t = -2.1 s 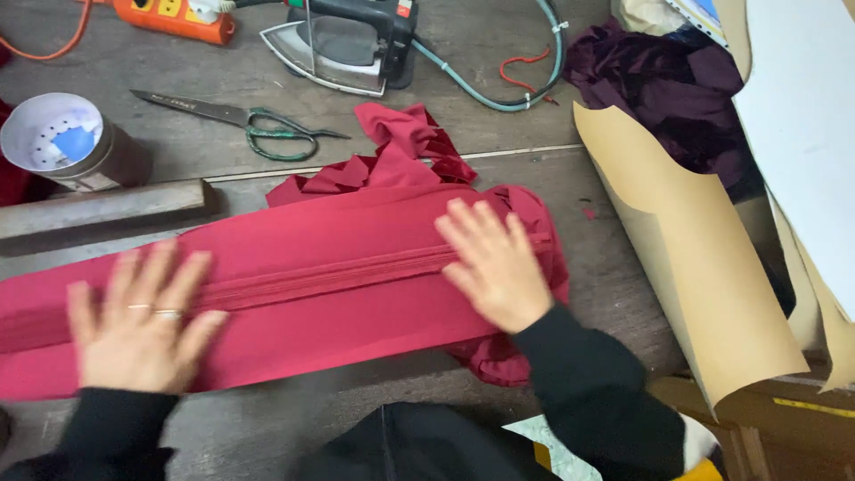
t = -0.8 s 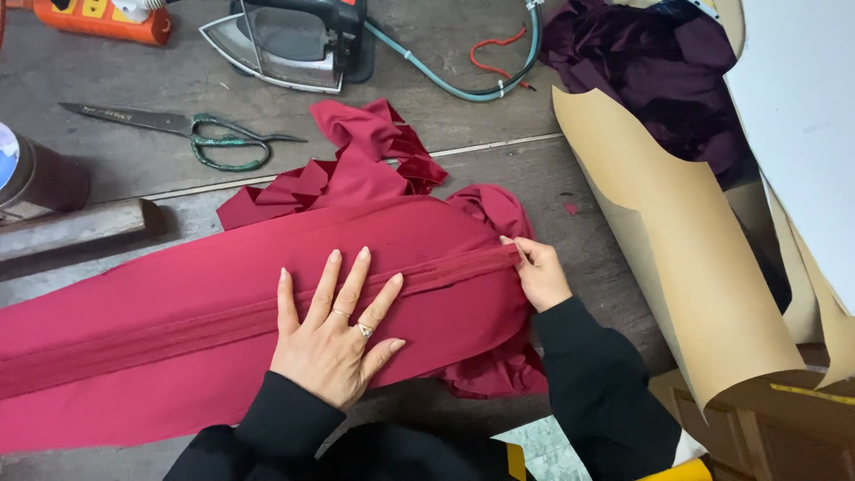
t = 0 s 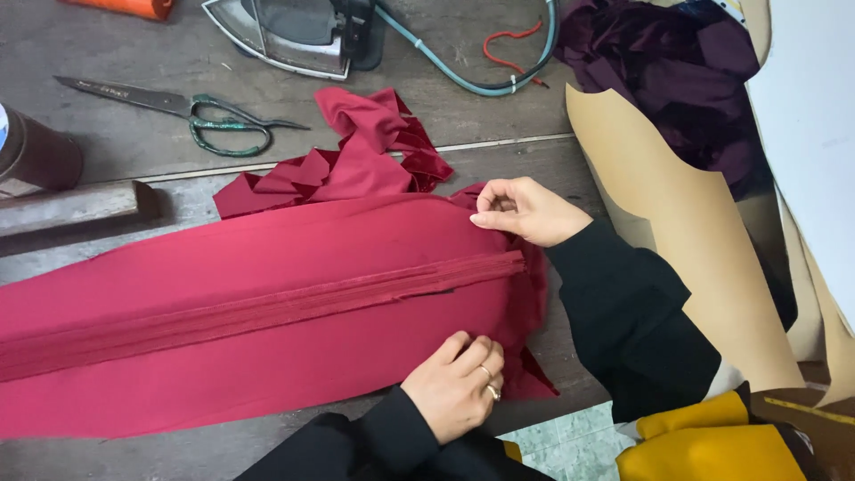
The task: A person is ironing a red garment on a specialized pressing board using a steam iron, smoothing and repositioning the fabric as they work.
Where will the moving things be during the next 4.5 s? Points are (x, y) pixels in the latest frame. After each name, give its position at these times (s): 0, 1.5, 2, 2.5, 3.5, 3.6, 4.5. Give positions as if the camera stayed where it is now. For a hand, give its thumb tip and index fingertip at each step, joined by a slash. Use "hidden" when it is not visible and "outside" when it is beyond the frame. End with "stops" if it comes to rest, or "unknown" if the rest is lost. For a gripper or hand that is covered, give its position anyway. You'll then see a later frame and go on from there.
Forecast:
red garment with zipper: (294, 314) (197, 281) (182, 303) (168, 324) outside outside (227, 318)
steam iron: (294, 29) (274, 25) (508, 201) (495, 297) outside outside (656, 302)
left hand: (504, 383)/(498, 365) (303, 318)/(265, 279) unknown
right hand: (472, 221)/(482, 221) outside (508, 170)/(510, 176) (468, 316)/(488, 311) outside outside (632, 284)/(717, 290)

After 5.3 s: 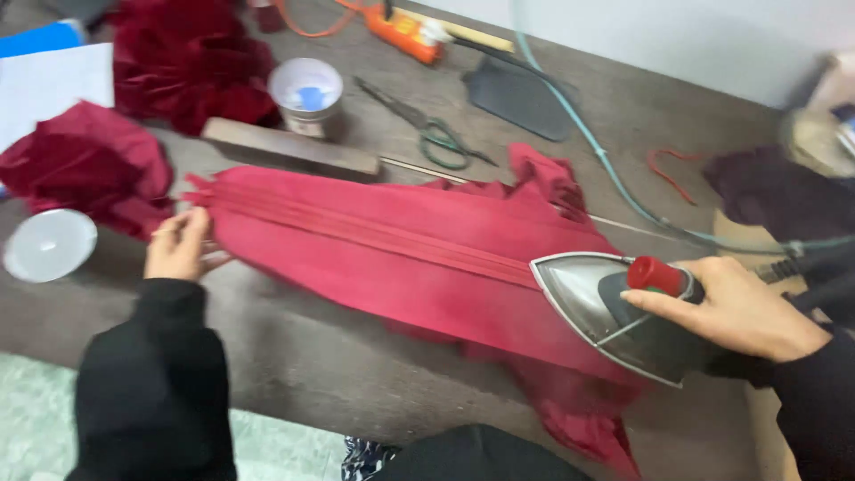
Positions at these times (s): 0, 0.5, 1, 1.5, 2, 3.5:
red garment with zipper: (427, 261) (345, 295) (285, 282) (313, 290) (436, 250) (453, 251)
steam iron: (628, 310) (347, 222) (325, 215) (283, 234) (672, 211) (520, 84)
left hand: (200, 213)/(204, 210) (198, 217)/(205, 218) (209, 194)/(212, 207) (209, 195)/(206, 207) (181, 200)/(184, 205) (207, 181)/(194, 190)
right hand: (627, 297)/(646, 315) (292, 197)/(358, 209) (273, 186)/(336, 197) (199, 236)/(288, 213) (647, 162)/(708, 183) (670, 238)/(643, 250)

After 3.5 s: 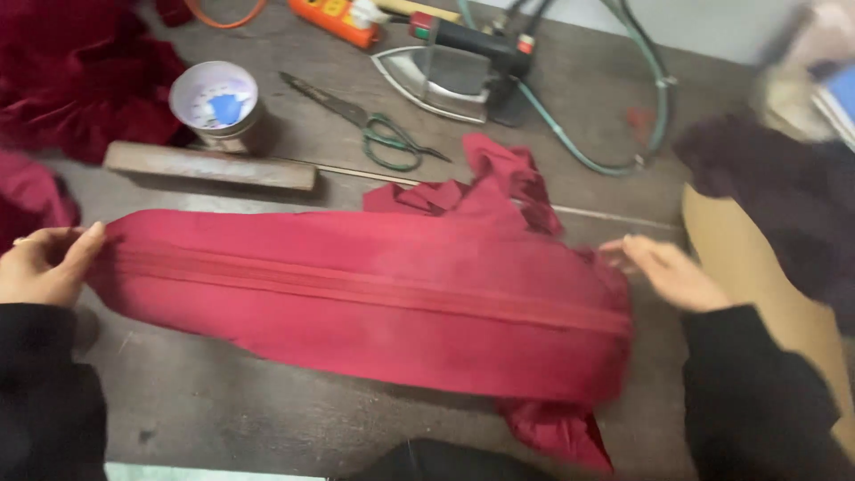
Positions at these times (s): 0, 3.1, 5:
red garment with zipper: (381, 297) (396, 295) (406, 358)
left hand: (99, 228)/(88, 238) (181, 212)/(169, 216) (161, 254)/(155, 248)
right hand: (627, 243)/(601, 253) (630, 245)/(592, 256) (697, 322)/(691, 310)

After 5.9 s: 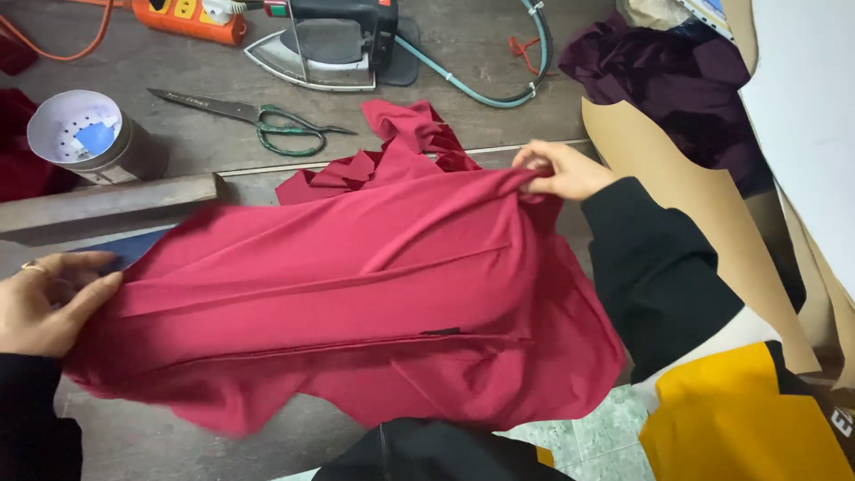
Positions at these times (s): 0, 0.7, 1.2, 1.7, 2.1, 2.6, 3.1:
red garment with zipper: (361, 297) (348, 273) (354, 290) (324, 294) (327, 296) (353, 287) (352, 288)
left hand: (116, 277)/(109, 262) (101, 214)/(97, 221) (109, 231)/(97, 244) (40, 302)/(18, 297) (44, 291)/(25, 312) (266, 217)/(259, 222) (245, 213)/(233, 217)
right hand: (520, 190)/(516, 173) (531, 132)/(531, 123) (514, 152)/(509, 135) (543, 233)/(538, 259) (552, 234)/(560, 245) (438, 175)/(437, 189) (432, 166)/(436, 167)

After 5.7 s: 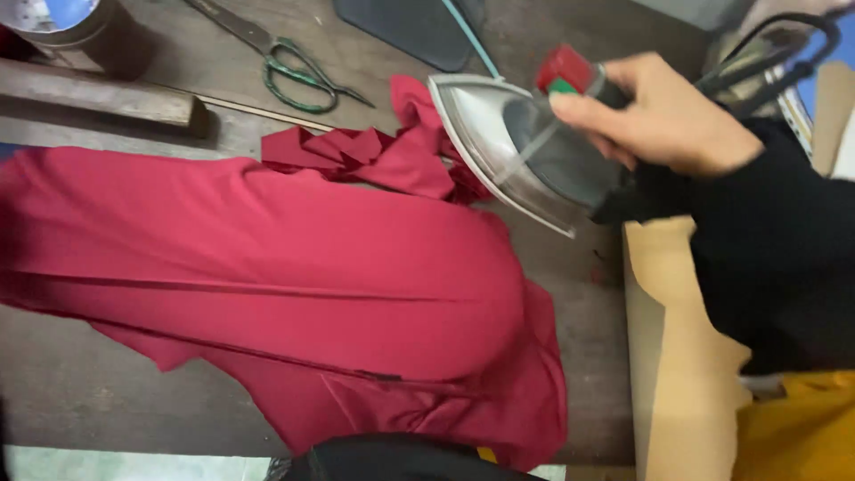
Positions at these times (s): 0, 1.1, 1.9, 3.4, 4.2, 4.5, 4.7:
red garment with zipper: hidden (316, 273) (289, 275) (310, 288) stops
steam iron: (534, 150) (541, 314) (425, 336) (340, 337) (576, 345) (621, 304) (586, 212)
wooden clapper block: (87, 102) (87, 102) (87, 102) (77, 95) (116, 144) (381, 308) (381, 296)
right hand: (547, 99)/(602, 143) (551, 305)/(569, 321) (412, 345)/(442, 348) (280, 379)/(334, 316) (593, 341)/(658, 366) (645, 286)/(652, 263) (601, 176)/(617, 186)

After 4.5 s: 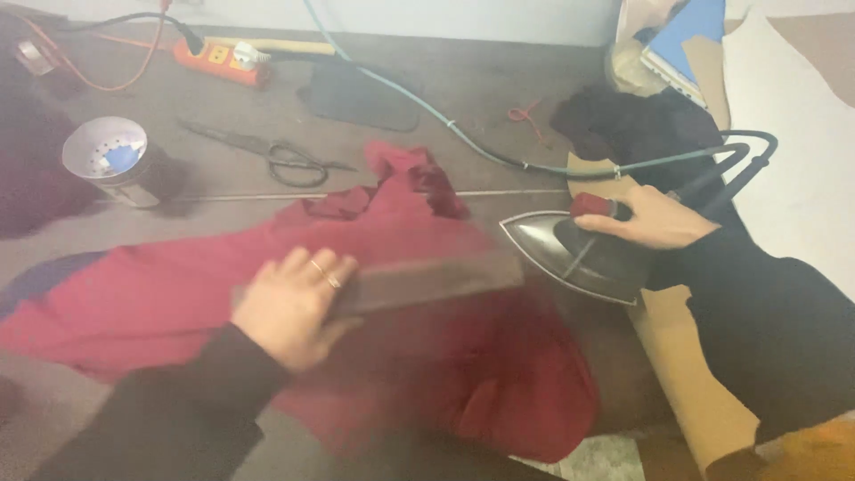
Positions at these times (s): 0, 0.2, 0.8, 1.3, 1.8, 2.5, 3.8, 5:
red garment with zipper: (354, 327) (354, 327) (354, 327) (354, 327) (322, 334) (338, 320) (432, 283) (387, 287)
steam iron: (581, 250) (532, 192) (334, 98) stops
wooden clapper block: (387, 287) (386, 288) (81, 223) (97, 237) (125, 239) (112, 235) stops
left hand: (352, 322)/(348, 267) (361, 327)/(353, 270) (75, 275)/(12, 236) (63, 267)/(41, 226) (89, 254)/(89, 249) (111, 259)/(96, 255) (265, 167)/(246, 165) (242, 227)/(219, 231)
right hand: (576, 218)/(586, 207) (522, 155)/(543, 162) (309, 71)/(330, 67) (410, 127)/(410, 137) (460, 225)/(454, 252) (482, 220)/(480, 222) (718, 176)/(714, 186) (424, 169)/(440, 178)

